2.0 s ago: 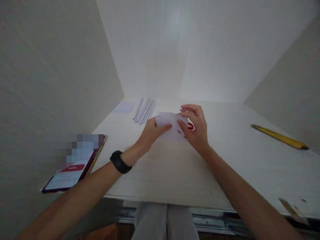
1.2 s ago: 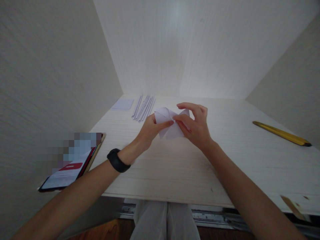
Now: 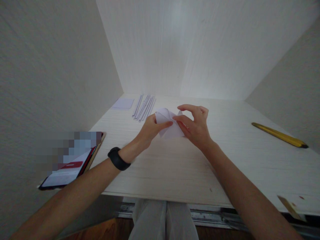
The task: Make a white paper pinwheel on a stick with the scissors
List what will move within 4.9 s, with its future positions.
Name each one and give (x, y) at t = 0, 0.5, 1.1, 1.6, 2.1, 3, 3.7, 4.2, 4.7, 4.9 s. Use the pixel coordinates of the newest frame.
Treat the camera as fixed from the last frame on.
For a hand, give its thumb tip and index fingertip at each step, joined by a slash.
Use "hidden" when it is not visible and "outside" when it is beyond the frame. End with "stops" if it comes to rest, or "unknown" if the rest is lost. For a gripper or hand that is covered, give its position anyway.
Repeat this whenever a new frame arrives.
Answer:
white paper pinwheel: (171, 122) (170, 122) (169, 122) (171, 121) (172, 122) (172, 121) (169, 117) (168, 115) (169, 117) (169, 117)
left hand: (175, 122)/(172, 118) (173, 122)/(171, 119) (172, 121)/(171, 119) (173, 121)/(171, 117) (174, 121)/(171, 117) (175, 122)/(170, 117) (168, 116)/(168, 110) (167, 115)/(166, 108) (169, 115)/(163, 109) (170, 116)/(163, 109)
right hand: (177, 119)/(174, 119) (176, 121)/(172, 120) (176, 121)/(171, 121) (182, 115)/(181, 107) (177, 119)/(177, 111) (176, 118)/(178, 117) (191, 109)/(187, 109) (182, 118)/(178, 119) (176, 120)/(176, 120) (176, 119)/(177, 120)

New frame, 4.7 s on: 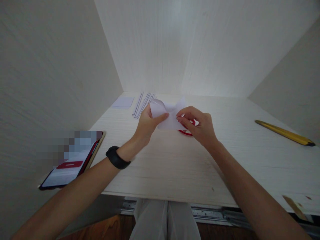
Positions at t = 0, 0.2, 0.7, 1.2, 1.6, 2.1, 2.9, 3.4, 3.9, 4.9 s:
white paper pinwheel: (170, 115) (170, 115) (170, 116) (171, 116) (172, 116) (173, 115) (172, 114) (172, 115) (166, 110) (165, 109)
left hand: (170, 113)/(164, 107) (171, 114)/(163, 107) (172, 116)/(164, 109) (174, 117)/(165, 111) (173, 119)/(167, 110) (176, 118)/(167, 109) (174, 116)/(162, 109) (174, 116)/(164, 109) (168, 111)/(163, 107) (168, 111)/(162, 105)
right hand: (177, 118)/(178, 118) (177, 117)/(178, 118) (175, 118)/(175, 119) (175, 117)/(176, 118) (175, 117)/(177, 118) (175, 117)/(177, 117) (177, 115)/(179, 116) (176, 116)/(177, 113) (171, 125)/(170, 122) (171, 118)/(171, 116)

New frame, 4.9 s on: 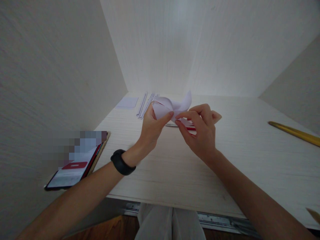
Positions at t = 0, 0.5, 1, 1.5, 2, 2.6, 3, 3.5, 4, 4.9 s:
right hand: (178, 119)/(177, 117) (178, 115)/(180, 115) (180, 113)/(181, 115) (182, 113)/(182, 113) stops

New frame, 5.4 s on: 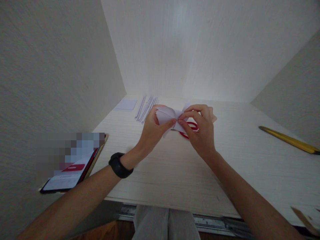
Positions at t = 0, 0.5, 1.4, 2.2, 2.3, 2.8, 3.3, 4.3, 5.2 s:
left hand: (177, 119)/(167, 110) (178, 120)/(167, 110) (174, 120)/(167, 113) (175, 121)/(167, 115) (175, 121)/(167, 115) (176, 121)/(170, 117) (170, 113)/(170, 116) (181, 123)/(169, 114) (179, 122)/(172, 114)
right hand: (180, 118)/(180, 119) (180, 118)/(180, 119) (187, 115)/(193, 106) (177, 122)/(175, 116) (177, 122)/(175, 117) (180, 122)/(178, 119) (181, 121)/(179, 118) (180, 122)/(177, 118) (178, 122)/(176, 117)

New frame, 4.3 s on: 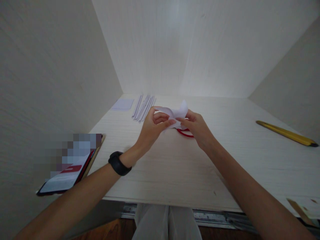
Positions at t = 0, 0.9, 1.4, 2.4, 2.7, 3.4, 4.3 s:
left hand: (177, 120)/(165, 112) (174, 120)/(167, 112) (175, 121)/(165, 111) (175, 121)/(165, 110) (174, 120)/(165, 111) (176, 122)/(166, 109) (178, 123)/(171, 119)

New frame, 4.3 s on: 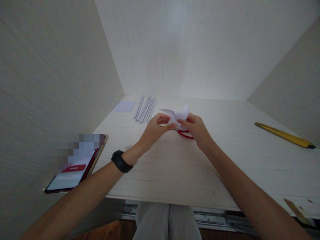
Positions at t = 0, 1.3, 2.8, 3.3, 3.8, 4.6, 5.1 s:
left hand: (178, 124)/(171, 120) (176, 122)/(172, 122) (175, 122)/(172, 121) (173, 121)/(172, 121) (174, 123)/(173, 122) (173, 123)/(172, 121) (173, 121)/(171, 119)

